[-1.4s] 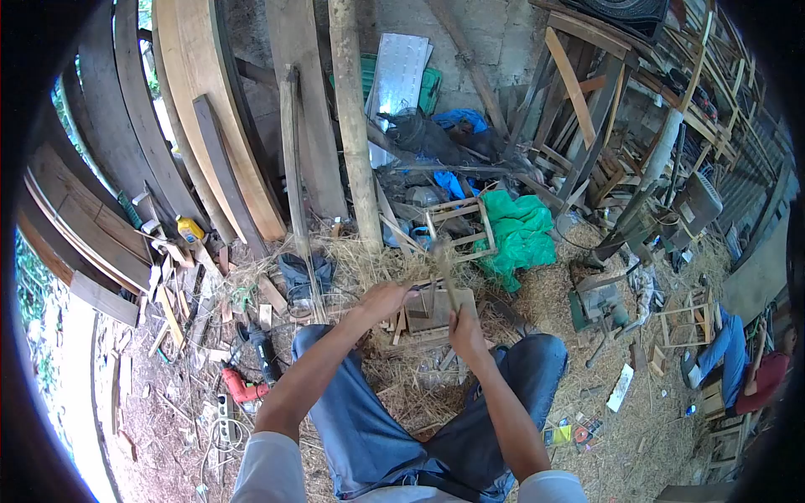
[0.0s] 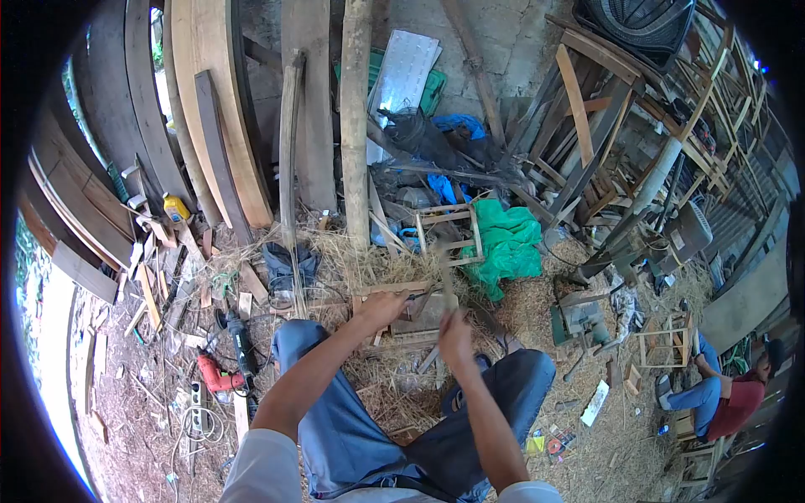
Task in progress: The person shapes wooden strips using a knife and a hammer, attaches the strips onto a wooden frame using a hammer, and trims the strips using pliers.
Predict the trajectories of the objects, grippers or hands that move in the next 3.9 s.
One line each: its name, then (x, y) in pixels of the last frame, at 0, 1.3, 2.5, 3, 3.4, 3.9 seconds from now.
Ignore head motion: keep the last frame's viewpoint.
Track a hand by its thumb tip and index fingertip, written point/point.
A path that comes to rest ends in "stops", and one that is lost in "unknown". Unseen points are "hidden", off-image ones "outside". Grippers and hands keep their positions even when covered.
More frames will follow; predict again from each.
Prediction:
hammer with wooden handle: (448, 289) (448, 273) (507, 238) (434, 307) (464, 271) (457, 282)
knife with black handle: (418, 296) (408, 308) stops
left hand: (410, 304)/(403, 296) (403, 312)/(397, 305) (407, 314)/(402, 306) (405, 317)/(394, 313) (403, 314)/(395, 313) (408, 318)/(402, 312)
right hand: (447, 316)/(453, 318) (446, 303)/(452, 305) (487, 266)/(487, 272) (434, 330)/(438, 336) (450, 302)/(457, 301) (449, 309)/(452, 313)

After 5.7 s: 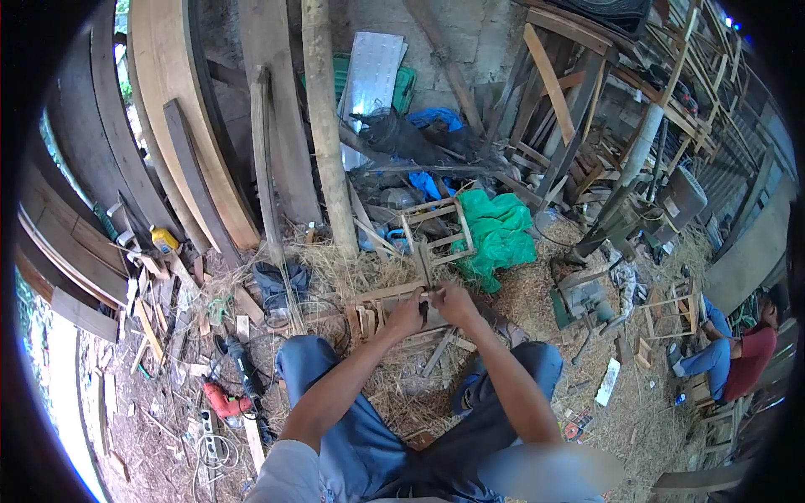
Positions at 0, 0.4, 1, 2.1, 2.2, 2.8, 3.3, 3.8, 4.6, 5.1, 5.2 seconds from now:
hammer with wooden handle: (475, 299) (473, 289) (469, 274) stops
knife with black handle: (423, 308) (424, 312) (421, 296) (431, 312) (432, 309) (478, 266) (449, 318) (475, 321) (461, 234) (441, 231) (444, 230)
flat wooden slat: (424, 268) (460, 295) (405, 267) (393, 291) (394, 294) (392, 266) stops
thin wooden strip: hidden hidden hidden hidden hidden hidden (460, 315) (468, 311) (440, 274) (416, 238) (422, 246)
left hand: (425, 310)/(421, 292) (425, 323)/(434, 301) (421, 277)/(415, 266) (405, 287)/(399, 288) (404, 283)/(397, 289) (426, 264)/(416, 258) (455, 346)/(452, 333) (465, 329)/(463, 331) (430, 282)/(434, 282) (398, 275)/(409, 280) (401, 277)/(413, 284)
right hand: (438, 292)/(444, 285) (422, 299)/(420, 298) (423, 306)/(427, 300) (427, 310)/(436, 311) (424, 309)/(434, 308) (466, 277)/(470, 279) (463, 337)/(464, 334) (471, 337)/(470, 336) (456, 261)/(457, 268) (422, 257)/(417, 259) (422, 256)/(416, 254)

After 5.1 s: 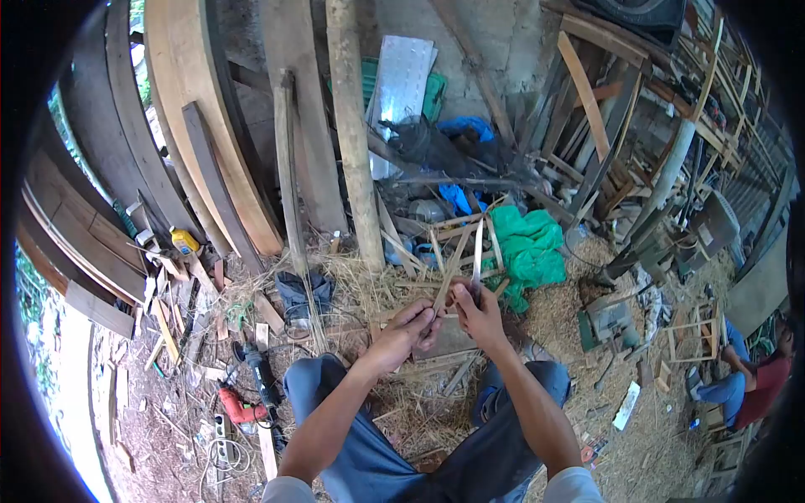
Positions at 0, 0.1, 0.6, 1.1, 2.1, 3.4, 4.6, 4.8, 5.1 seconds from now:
knife with black handle: (478, 262) (482, 262) (506, 261) (505, 263) (509, 266) (440, 312) (441, 315) (521, 272) (448, 315)
thin wooden strip: (452, 269) (458, 279) (477, 292) (478, 293) (474, 300) (464, 288) (461, 314) (459, 343) (420, 317)
left hand: (431, 310)/(442, 314) (434, 312)/(446, 319) (450, 319)/(465, 334) (454, 324)/(467, 335) (448, 325)/(456, 340) (453, 328)/(461, 323) (452, 353)/(459, 339) (440, 388)/(449, 376) (412, 343)/(421, 349)
right hand: (457, 290)/(450, 290) (458, 290)/(450, 286) (473, 291)/(470, 298) (469, 297)/(472, 302) (472, 302)/(477, 297) (472, 308)/(475, 307) (475, 310)/(475, 311) (526, 281)/(527, 287) (460, 324)/(464, 320)

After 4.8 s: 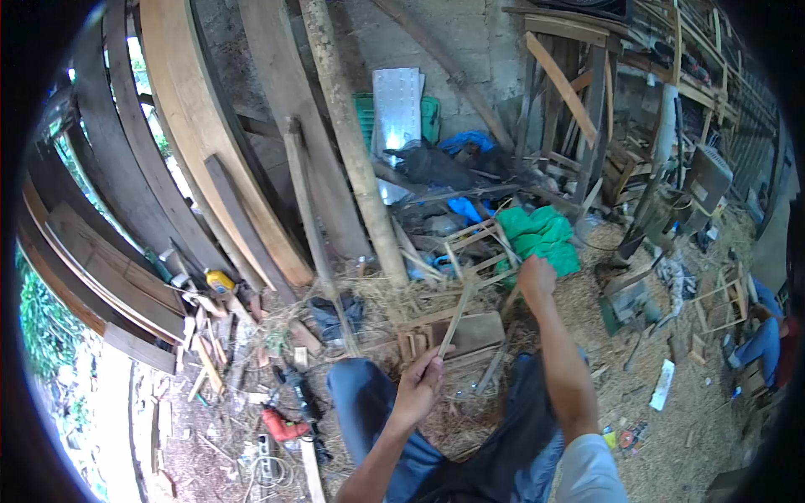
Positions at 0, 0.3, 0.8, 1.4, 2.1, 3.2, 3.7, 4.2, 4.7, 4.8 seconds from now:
knife with black handle: (518, 260) (451, 303) (436, 328) (490, 270) (461, 286) (444, 300) (445, 302) (457, 302) (456, 317) (458, 310)
thin wooden strip: (455, 321) (423, 304) (452, 301) (427, 301) (442, 310) (446, 324) (448, 325) (448, 326) hidden hidden
left hand: (443, 361)/(452, 351) (419, 327)/(428, 332) (443, 328)/(451, 337) (425, 329)/(434, 334) (443, 310)/(438, 307) (450, 318)/(446, 321) (451, 318)/(447, 318) (439, 315)/(439, 311) (474, 264)/(470, 241) (475, 259)/(472, 235)
right hand: (524, 268)/(527, 273) (462, 309)/(466, 306) (460, 316)/(463, 316) (481, 290)/(492, 288) (455, 301)/(459, 297) (454, 322)/(454, 308) (457, 321)/(457, 307) (461, 322)/(467, 321) stops

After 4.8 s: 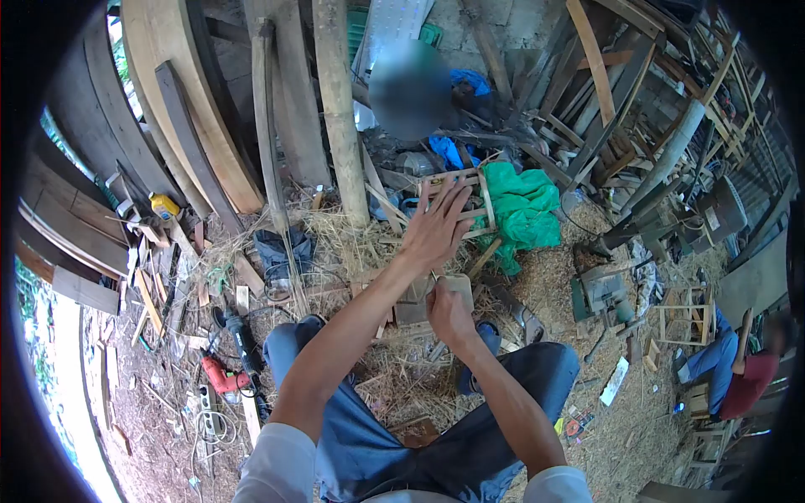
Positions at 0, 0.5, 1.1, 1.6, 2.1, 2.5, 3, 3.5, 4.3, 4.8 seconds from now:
knife with black handle: (434, 279) hidden hidden (430, 276) (435, 280) (434, 283) (440, 290) (441, 279) (432, 262) (467, 258)
thin wooden strip: hidden hidden hidden hidden hidden hidden hidden hidden (434, 284) (454, 291)
left hand: (470, 224)/(471, 192) (496, 218)/(500, 177) (491, 234)/(488, 206) (489, 206)/(487, 175) (475, 235)/(475, 213) (475, 204)/(476, 177) (489, 221)/(488, 197) (467, 204)/(466, 194) (439, 262)/(431, 263) (474, 255)/(470, 259)
right hand: (433, 294)/(438, 292) (427, 293)/(432, 288) (429, 290)/(435, 281) (428, 294)/(434, 285) (430, 294)/(436, 282) (437, 299)/(440, 297) (442, 313)/(448, 310) (441, 294)/(448, 288) (435, 296)/(438, 275) (510, 310)/(506, 306)

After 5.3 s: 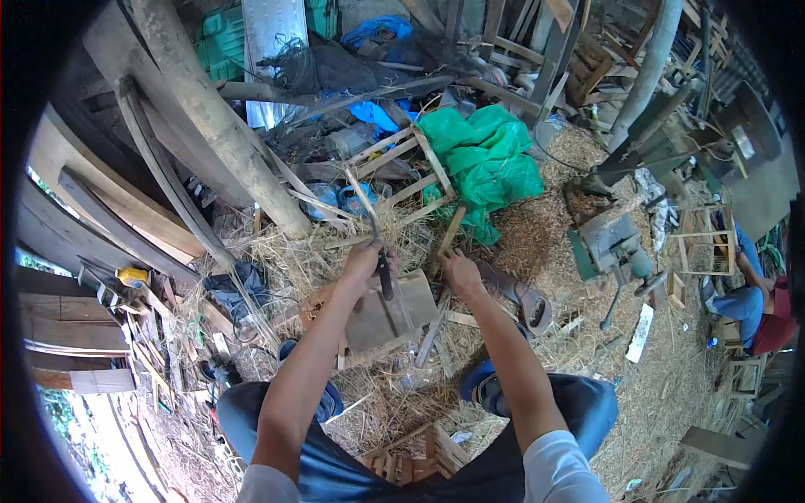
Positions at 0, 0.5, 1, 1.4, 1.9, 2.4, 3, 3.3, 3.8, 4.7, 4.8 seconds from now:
hammer with wooden handle: (449, 236) (443, 247) (414, 313) (339, 365) (360, 352) (371, 349) (372, 349) (412, 328) (331, 385) (336, 393) (351, 377)
knife with black handle: (380, 251) (351, 243) (304, 290) (293, 313) (313, 306) (318, 326) (324, 328) (321, 317) (330, 326) (336, 325) (339, 331)
thin wooden strip: (386, 312) (350, 306) (321, 353) (308, 359) (326, 328) (340, 322) (341, 321) (340, 343) (336, 351) stops
left hand: (382, 238)/(389, 245) (349, 219)/(360, 226) (305, 293)/(325, 291) (293, 320)/(311, 312) (307, 326)/(308, 307) (314, 328)/(317, 310) (319, 334)/(322, 316) (313, 332)/(315, 321) (325, 350)/(326, 341) (329, 357)/(329, 338) (326, 359)/(327, 341)
right hand: (448, 266)/(443, 255) (448, 270)/(450, 267) (398, 299)/(401, 296) (324, 341)/(322, 329) (343, 318)/(340, 310) (356, 315)/(353, 306) (355, 316)/(352, 307) (396, 309)/(414, 310) (349, 378)/(374, 361) (361, 382)/(382, 371) (369, 371)/(391, 361)

